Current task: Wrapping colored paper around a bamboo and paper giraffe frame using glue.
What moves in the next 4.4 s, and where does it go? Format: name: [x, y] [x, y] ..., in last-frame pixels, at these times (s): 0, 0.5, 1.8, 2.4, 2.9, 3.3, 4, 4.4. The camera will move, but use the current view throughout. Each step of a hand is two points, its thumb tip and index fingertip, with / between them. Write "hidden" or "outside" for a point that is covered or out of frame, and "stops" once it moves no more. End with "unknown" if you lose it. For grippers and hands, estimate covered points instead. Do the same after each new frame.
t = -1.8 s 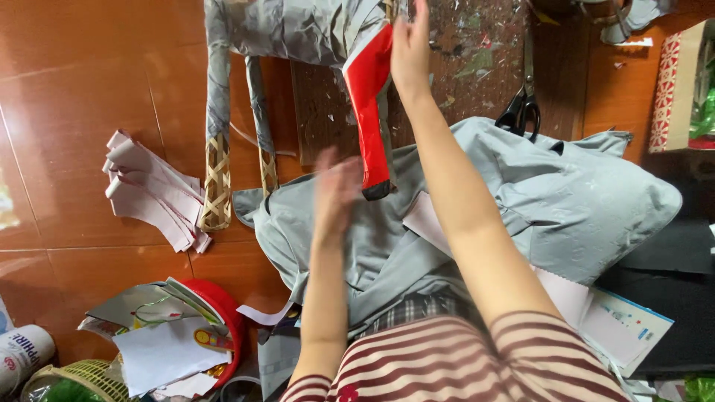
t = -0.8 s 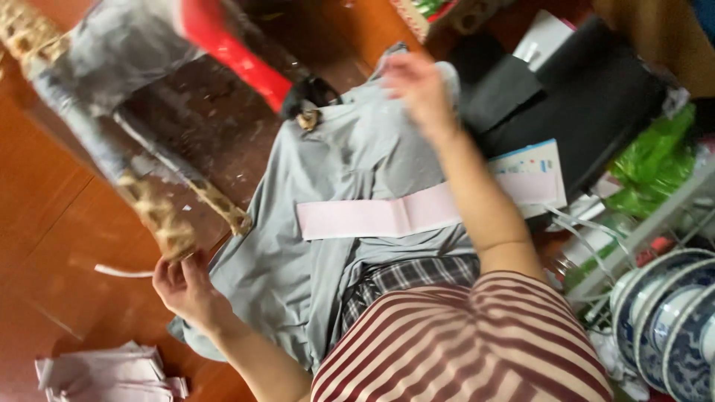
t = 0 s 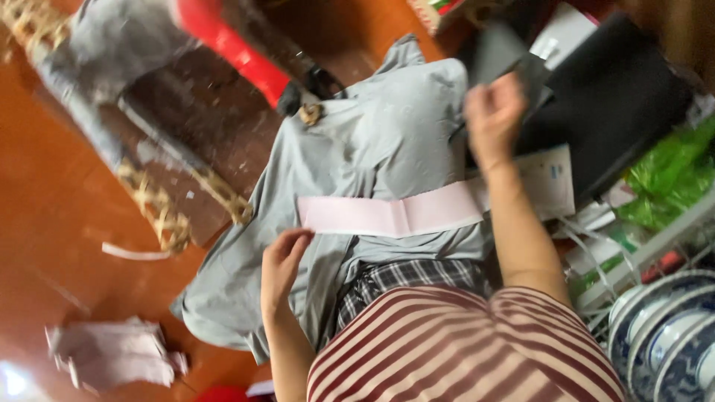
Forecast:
black paper sheet: [500, 67] [275, 172] [246, 245] [305, 117] [239, 215] [221, 212] [234, 216] [234, 225]
black paper sheet: hidden hidden hidden [259, 142] [276, 125] stops
left hand: [305, 239]/[309, 229] [248, 207]/[255, 187] [274, 204]/[282, 192] [233, 174]/[239, 174] [233, 226]/[258, 213] [207, 228]/[223, 202] [258, 223]/[245, 202] [222, 225]/[233, 208]
right hand: [475, 93]/[481, 103] [357, 359]/[323, 362] [298, 193]/[315, 200] [379, 92]/[375, 84] [283, 241]/[252, 243] [279, 227]/[257, 237] [285, 234]/[263, 246] [261, 197]/[255, 166]

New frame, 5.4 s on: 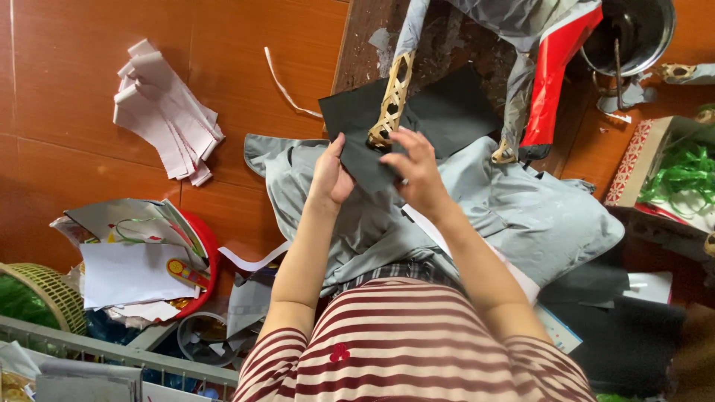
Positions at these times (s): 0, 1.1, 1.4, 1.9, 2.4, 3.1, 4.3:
bamboo and paper giraffe frame: [503, 17] [503, 17] [503, 17] [503, 17] [478, 2] [468, 7] [524, 102]
black paper sheet: [363, 134] [376, 114] [389, 130] [391, 129] [392, 136] [393, 138] [384, 124]
red paper strip with white back: [436, 237] [436, 237] [436, 237] [436, 237] [436, 237] [436, 237] [446, 221]
left hand: [339, 134]/[361, 130] [382, 122]/[363, 119] [391, 115]/[381, 105] [398, 120]/[377, 102] [406, 129]/[394, 110] [404, 124]/[395, 116] [407, 114]/[400, 106]
right hand: [390, 175]/[385, 156] [391, 123]/[395, 123] [397, 118]/[399, 117] [401, 118]/[402, 122] [430, 131]/[425, 130] [407, 131]/[409, 132] [438, 204]/[447, 180]

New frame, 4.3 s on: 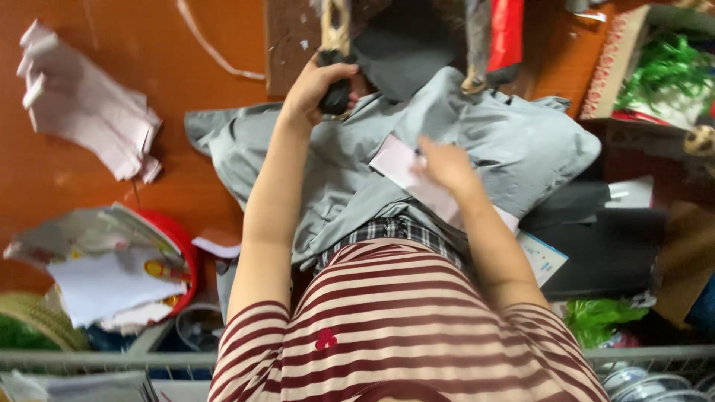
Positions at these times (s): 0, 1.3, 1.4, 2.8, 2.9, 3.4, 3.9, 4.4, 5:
bamboo and paper giraffe frame: [475, 28] outside outside outside outside outside outside outside outside
black paper sheet: [334, 85] [314, 110] [314, 107] [345, 108] stops
red paper strip with white back: [419, 181] [600, 33] [591, 21] [420, 79] [418, 80] [422, 67] [428, 59] [428, 57] [449, 49]
left hand: [355, 67]/[346, 60] [330, 86]/[334, 81] [330, 83]/[334, 80] [321, 70]/[323, 71] [321, 70]/[324, 69] [312, 62]/[325, 67] [326, 71]/[317, 60] [362, 80]/[339, 57] [346, 70]/[342, 54]
right hand: [408, 164]/[414, 137] outside outside [346, 104]/[334, 82] [360, 108]/[357, 104] [379, 74]/[381, 66] [377, 71]/[377, 65] [374, 77]/[367, 78] [336, 52]/[331, 65]

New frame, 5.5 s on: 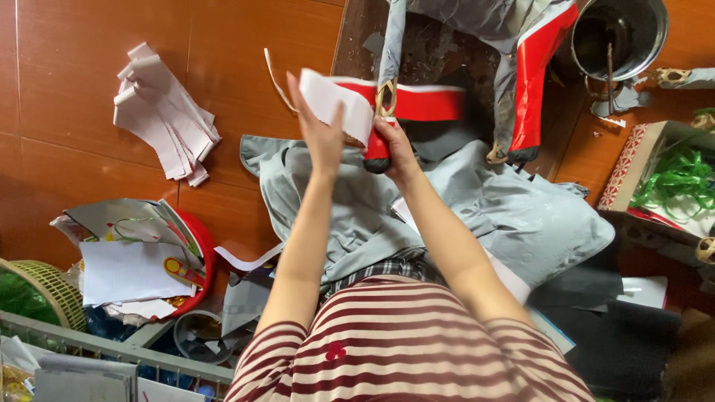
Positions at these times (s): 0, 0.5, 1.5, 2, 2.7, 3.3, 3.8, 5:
bamboo and paper giraffe frame: [475, 17] [463, 20] [476, 16] [466, 13] [473, 19] [473, 21] [479, 14] [505, 13]
black paper sheet: [377, 165] [376, 168] [374, 174] [366, 176] [363, 175] [356, 174] [356, 169] [369, 179]
red paper strip with white back: [357, 103] [424, 105] [363, 89] [354, 91] [350, 99] [319, 81] [386, 83] [375, 114]
left hand: [343, 102]/[293, 74] [422, 122]/[434, 77] [383, 139]/[357, 102] [323, 90]/[298, 81] [341, 54]/[308, 30] [329, 67]/[318, 64] [376, 92]/[360, 60] [396, 121]/[363, 78]
right hand: [378, 118]/[375, 110] [409, 126]/[400, 114] [377, 104]/[369, 106] [372, 105]/[367, 104] [367, 105]/[364, 96] [364, 108]/[375, 90] [397, 98]/[391, 96] [380, 70]/[374, 79]

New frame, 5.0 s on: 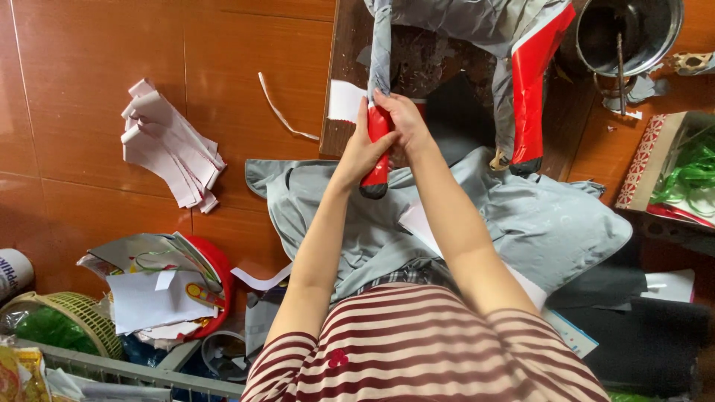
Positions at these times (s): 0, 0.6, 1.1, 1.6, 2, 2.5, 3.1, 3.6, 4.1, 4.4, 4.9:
bamboo and paper giraffe frame: [464, 20] [455, 17] [460, 4] [456, 4] [458, 1] [461, 5] outside outside outside [412, 6] [430, 12]
black paper sheet: [373, 191] [362, 195] [365, 190] [363, 196] [369, 198] [362, 199] [360, 202] [364, 195] [355, 199] [349, 205] [364, 204]
red paper strip with white back: [374, 128] [363, 159] [379, 94] [368, 148] [371, 143] [368, 127] [363, 143] [365, 123] [352, 129] [350, 148] [361, 137]
wooden glue brush: [621, 73] [621, 73] [621, 73] [621, 73] [621, 73] [621, 73] [621, 73] [621, 73] [617, 7] [570, 35] [459, 98]
left hand: [393, 133]/[361, 97] [381, 50]/[354, 3] [385, 98]/[370, 76] [377, 103]/[361, 79] [381, 103]/[336, 61] [385, 53]/[360, 3] [381, 81]/[360, 59] [358, 51]/[303, 12] [337, 42]/[336, 22] [340, 46]/[338, 30] [336, 45]/[343, 27]
right hand: [377, 89]/[372, 97] [382, 94]/[379, 83] [405, 85]/[396, 85] [364, 72]/[362, 80] [372, 66]/[365, 69] [393, 59]/[383, 55] [367, 52]/[364, 57] [355, 31]/[350, 27] [579, 30]/[585, 19] [583, 79]/[581, 60] [473, 105]/[465, 89]

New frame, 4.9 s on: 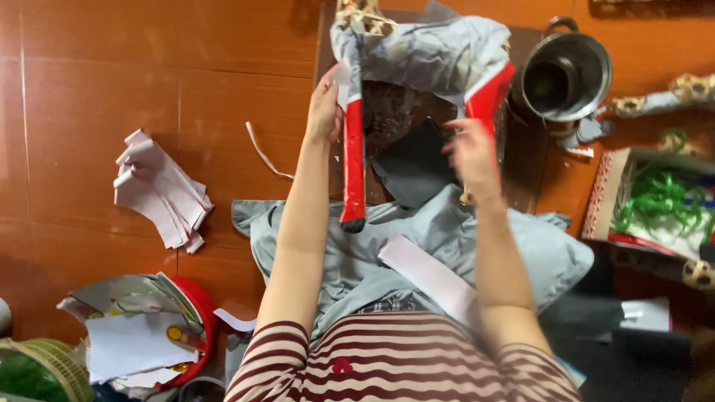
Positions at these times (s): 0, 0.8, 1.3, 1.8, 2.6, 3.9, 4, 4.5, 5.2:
bamboo and paper giraffe frame: [419, 58] [420, 58] [427, 59] [420, 54] [422, 78] [289, 24] [282, 40] [296, 55] [296, 71]
black paper sheet: [353, 226] [352, 224] [353, 220] [352, 220] [358, 229] hidden hidden [350, 200] hidden
black paper sheet: [416, 165] [416, 165] [416, 165] [416, 165] [416, 165] [416, 165] [416, 165] [416, 165] [405, 138]
red paper strip with white back: [353, 162] [354, 159] [358, 151] [354, 149] [362, 161] [356, 138] [351, 132] [355, 142] [361, 146]
wooden glue brush: [445, 130] [508, 89] [513, 110] stops
left hand: [335, 79]/[342, 65] [345, 97]/[345, 66] [341, 62]/[375, 64] [349, 78]/[337, 69] [353, 171]/[337, 148] [351, 170]/[339, 131] [350, 162]/[340, 133] [351, 158]/[345, 141] [355, 196]/[360, 190]
right hand: [456, 137]/[449, 124] [495, 109]/[496, 93] [393, 120]/[399, 128] [366, 93]/[366, 99] [353, 79]/[346, 91] [409, 173]/[410, 164] [409, 174]/[413, 166] [389, 194]/[398, 182] [399, 174]/[405, 179]

